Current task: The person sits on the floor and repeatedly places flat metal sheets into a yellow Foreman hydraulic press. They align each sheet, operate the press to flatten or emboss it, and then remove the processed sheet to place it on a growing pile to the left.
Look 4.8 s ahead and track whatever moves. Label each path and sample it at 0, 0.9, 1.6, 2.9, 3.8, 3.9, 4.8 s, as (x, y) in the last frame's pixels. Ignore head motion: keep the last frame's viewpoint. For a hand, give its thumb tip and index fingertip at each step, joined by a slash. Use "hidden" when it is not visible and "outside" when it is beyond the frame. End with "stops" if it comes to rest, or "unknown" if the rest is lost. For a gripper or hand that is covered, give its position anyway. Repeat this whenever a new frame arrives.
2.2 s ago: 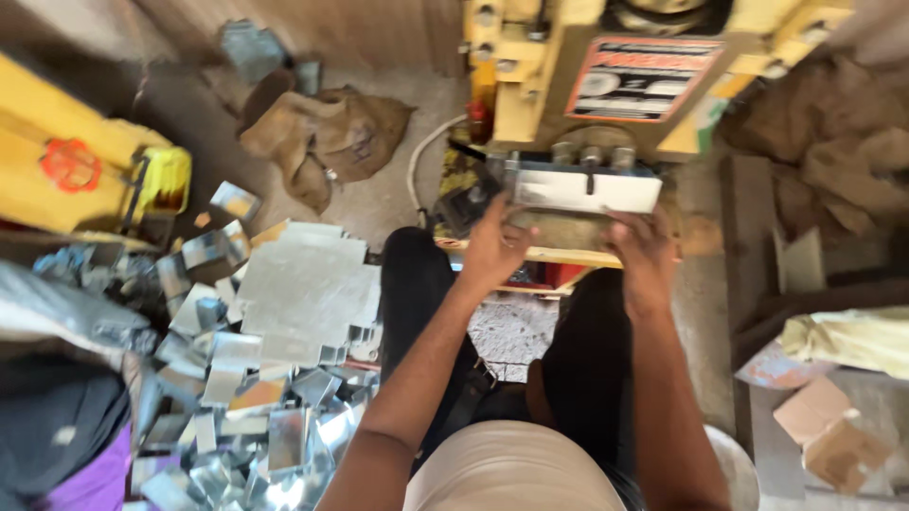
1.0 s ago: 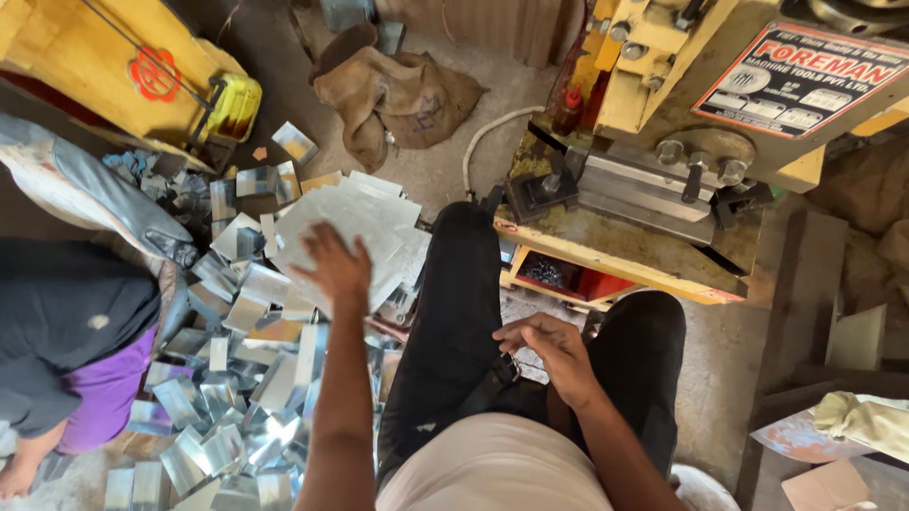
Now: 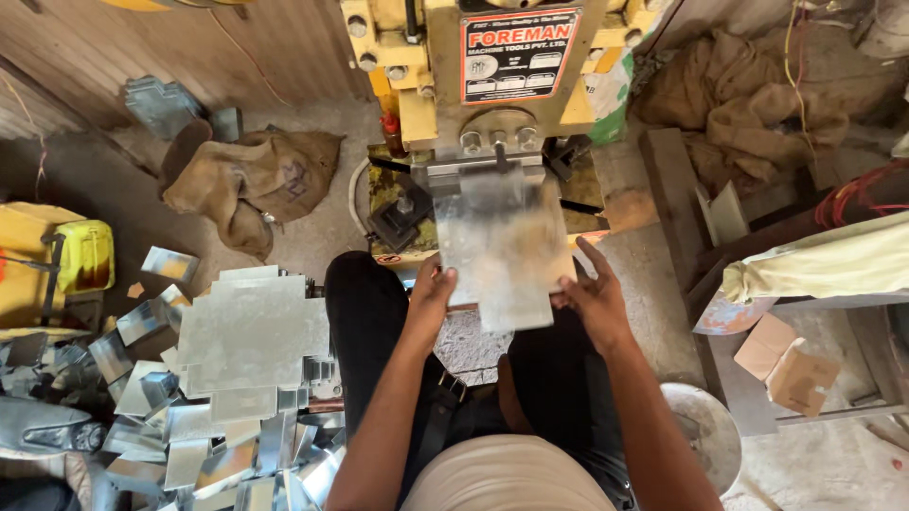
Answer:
notched shiny metal sheet: (504, 248) (503, 217) (509, 216) (505, 208) (496, 211) (498, 211) (503, 186)
left hand: (450, 274)/(451, 264) (431, 247)/(446, 243) (469, 275)/(519, 270) (424, 250)/(459, 270) (465, 254)/(460, 246) (462, 249)/(460, 237) (505, 207)/(516, 235)
right hand: (559, 285)/(577, 244) (583, 234)/(565, 225) (527, 319)/(509, 293) (603, 226)/(569, 225) (523, 258)/(510, 263) (521, 257)/(511, 263) (539, 245)/(523, 249)

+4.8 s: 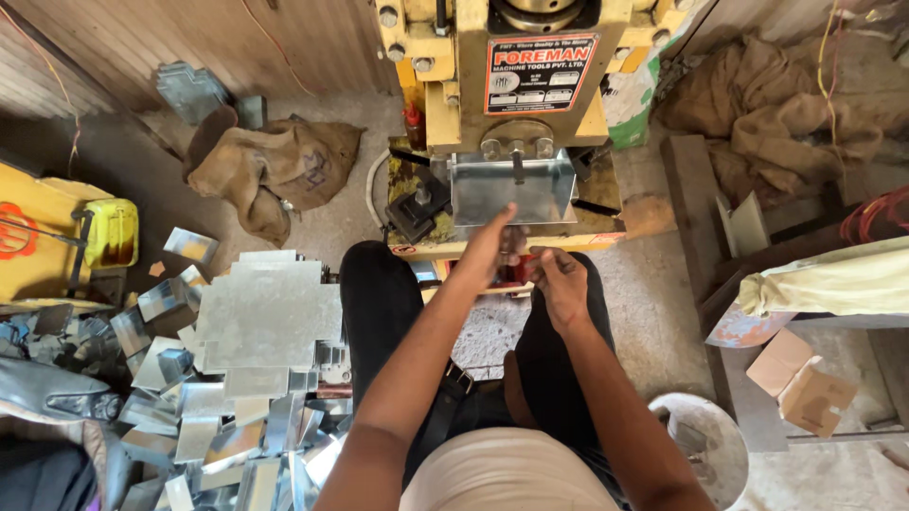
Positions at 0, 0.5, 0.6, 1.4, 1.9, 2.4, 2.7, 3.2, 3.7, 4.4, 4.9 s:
notched shiny metal sheet: (513, 192) (541, 264) (536, 247) (513, 181) (529, 190) (493, 252) (258, 433) hidden hidden hidden hidden
notched shiny metal sheet: (268, 319) (268, 319) (268, 319) (268, 319) (268, 319) (268, 319) (268, 319) (265, 345) (293, 303) (515, 227) (515, 220)
left hand: (515, 211)/(525, 239) (461, 236)/(490, 248) (431, 229)/(476, 231) (475, 220)/(448, 196) (493, 228)/(456, 185) (449, 322)/(444, 304) (376, 279)/(377, 269) (211, 385)/(183, 412) (252, 329)/(240, 327) (457, 263)/(464, 261) (445, 246)/(461, 239)
right hand: (548, 251)/(532, 253) (605, 232)/(574, 213) (593, 228)/(593, 209) (547, 217)/(573, 186) (550, 219)/(576, 179) (548, 262)/(565, 236) (421, 362)/(410, 365) (489, 317)/(479, 317) (503, 316)/(493, 293) (575, 253)/(582, 230) (606, 229)/(580, 221)

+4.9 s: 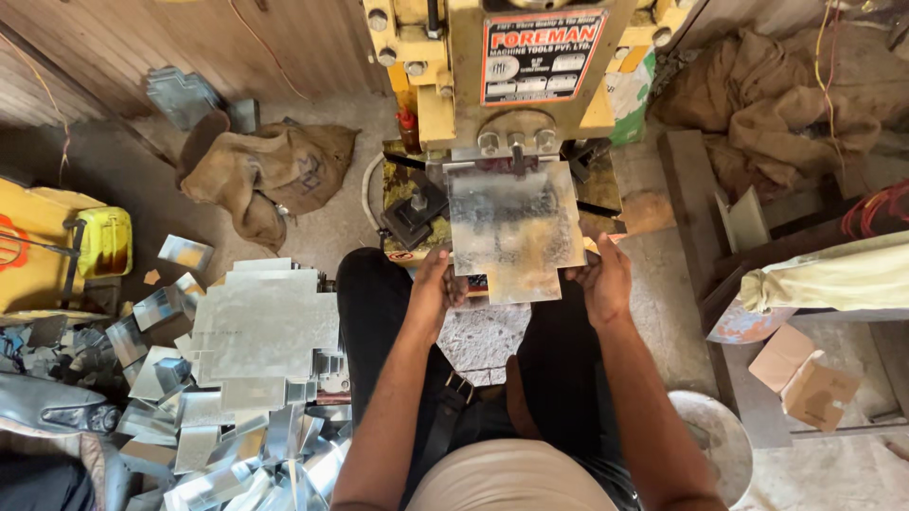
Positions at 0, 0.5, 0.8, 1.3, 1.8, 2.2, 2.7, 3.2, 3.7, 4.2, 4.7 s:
notched shiny metal sheet: (513, 227) (517, 222) (535, 222) (525, 245) (507, 223) (509, 221) (513, 208) (538, 221) (510, 209) (520, 184) (545, 257)
left hand: (442, 253)/(458, 245) (432, 245)/(470, 253) (462, 273)/(503, 264) (469, 264)/(471, 259) (452, 267)/(462, 265) (433, 255)/(461, 261) (430, 248)/(476, 252) (494, 264)/(489, 242) (465, 259)/(465, 241) (512, 247)/(510, 247) (498, 266)/(501, 274)
right hand: (604, 235)/(578, 226) (596, 206)/(571, 204) (563, 275)/(549, 251) (583, 276)/(594, 246) (574, 233)/(573, 221) (596, 215)/(573, 215) (586, 194)/(568, 202) (556, 257)/(557, 244) (527, 253)/(519, 256) (546, 256)/(533, 260) (625, 240)/(564, 227)

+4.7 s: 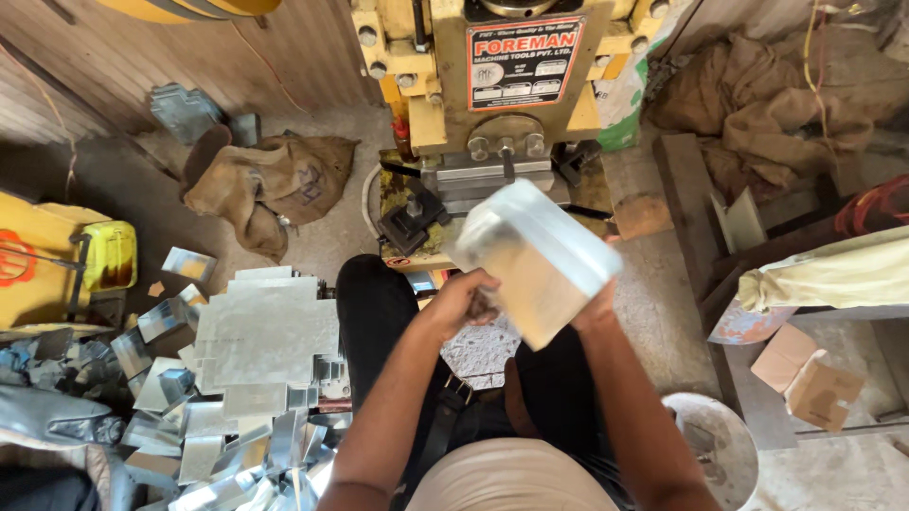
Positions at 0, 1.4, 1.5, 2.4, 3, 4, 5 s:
notched shiny metal sheet: (535, 261) (507, 193) (509, 195) (230, 486) hidden hidden hidden
notched shiny metal sheet: (266, 335) (266, 335) (266, 335) (266, 335) (238, 366) (503, 237) (508, 223)
left hand: (490, 272)/(494, 280) (473, 230)/(439, 202) (472, 233)/(447, 200) (372, 291)/(372, 275) (188, 397)/(160, 415) (453, 280)/(461, 282) (425, 243)/(459, 273)
right hand: (614, 243)/(554, 232) (535, 220)/(569, 178) (536, 217)/(556, 178) (402, 364)/(385, 350) (489, 327)/(478, 324) (560, 274)/(573, 238) (591, 209)/(560, 208)

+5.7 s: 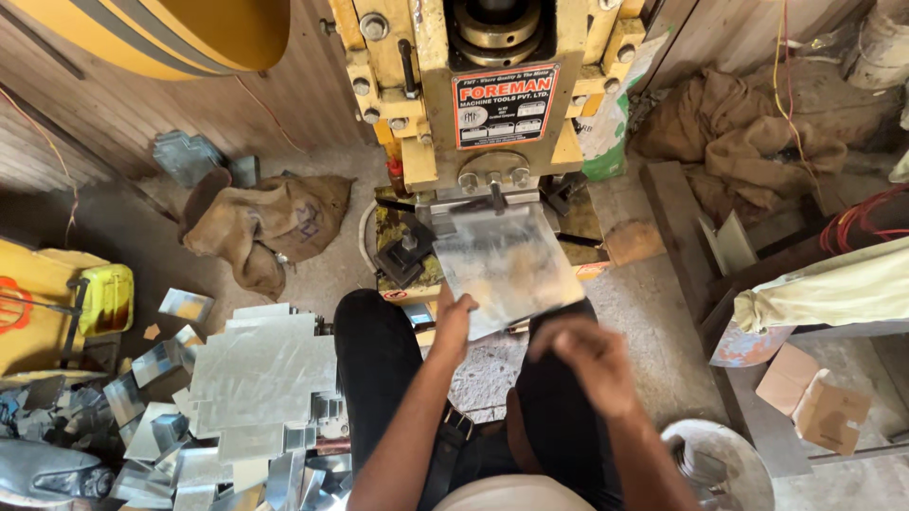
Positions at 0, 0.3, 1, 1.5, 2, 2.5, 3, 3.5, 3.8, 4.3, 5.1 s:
notched shiny metal sheet: (507, 270) (504, 259) (507, 245) (533, 245) (499, 243) (502, 219) (531, 291) (493, 225) (496, 231) (498, 224) (466, 287)
left hand: (475, 301)/(465, 272) (456, 300)/(459, 302) (420, 284)/(449, 286) (461, 285)/(484, 283) (464, 289)/(463, 267) (489, 293)/(488, 293) (485, 303)/(486, 319) (465, 287)/(447, 252) (455, 272)/(447, 253) (452, 261)/(429, 249) (465, 354)/(464, 339)
right hand: (556, 340)/(543, 335) (561, 290)/(569, 259) (590, 256)/(568, 249) (568, 263)/(570, 245) (521, 284)/(512, 291) (535, 277)/(520, 279) (597, 261)/(565, 268) (520, 266)/(547, 230) (522, 264)/(549, 223) (526, 254)/(556, 226) (520, 297)/(526, 276)

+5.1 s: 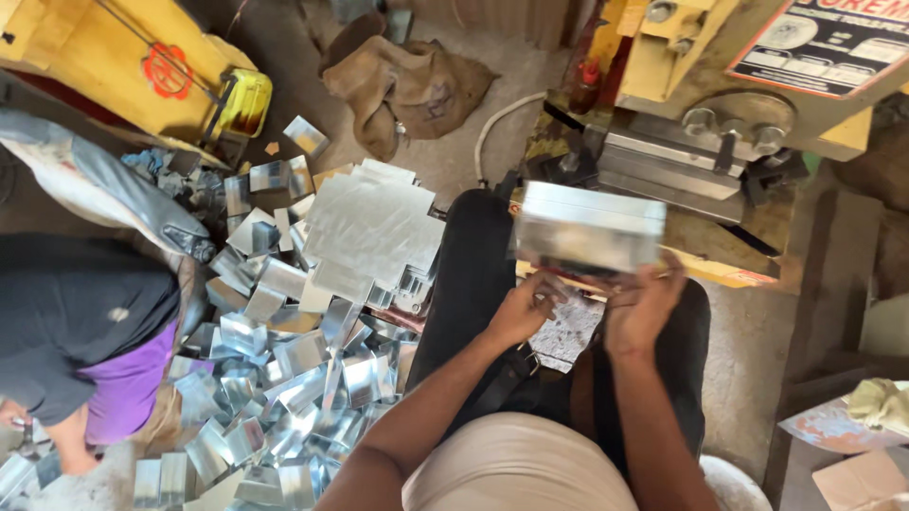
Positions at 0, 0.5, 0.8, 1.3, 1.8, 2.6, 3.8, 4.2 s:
notched shiny metal sheet: (371, 230) (371, 230) (345, 244) (344, 249) (352, 258) (344, 260) (612, 240) (659, 234)
left hand: (555, 296)/(560, 282) (405, 207)/(375, 186) (338, 245)/(286, 245) (313, 255)/(280, 265) (303, 266)/(281, 271) (360, 317)/(359, 287) (518, 215)/(515, 204) (558, 257)/(560, 259)
right hand: (650, 266)/(662, 249) (536, 296)/(519, 284) (567, 295)/(553, 289) (561, 297)/(546, 292) (558, 294)/(544, 291) (557, 289)/(544, 286) (621, 303)/(625, 270) (677, 293)/(691, 262)

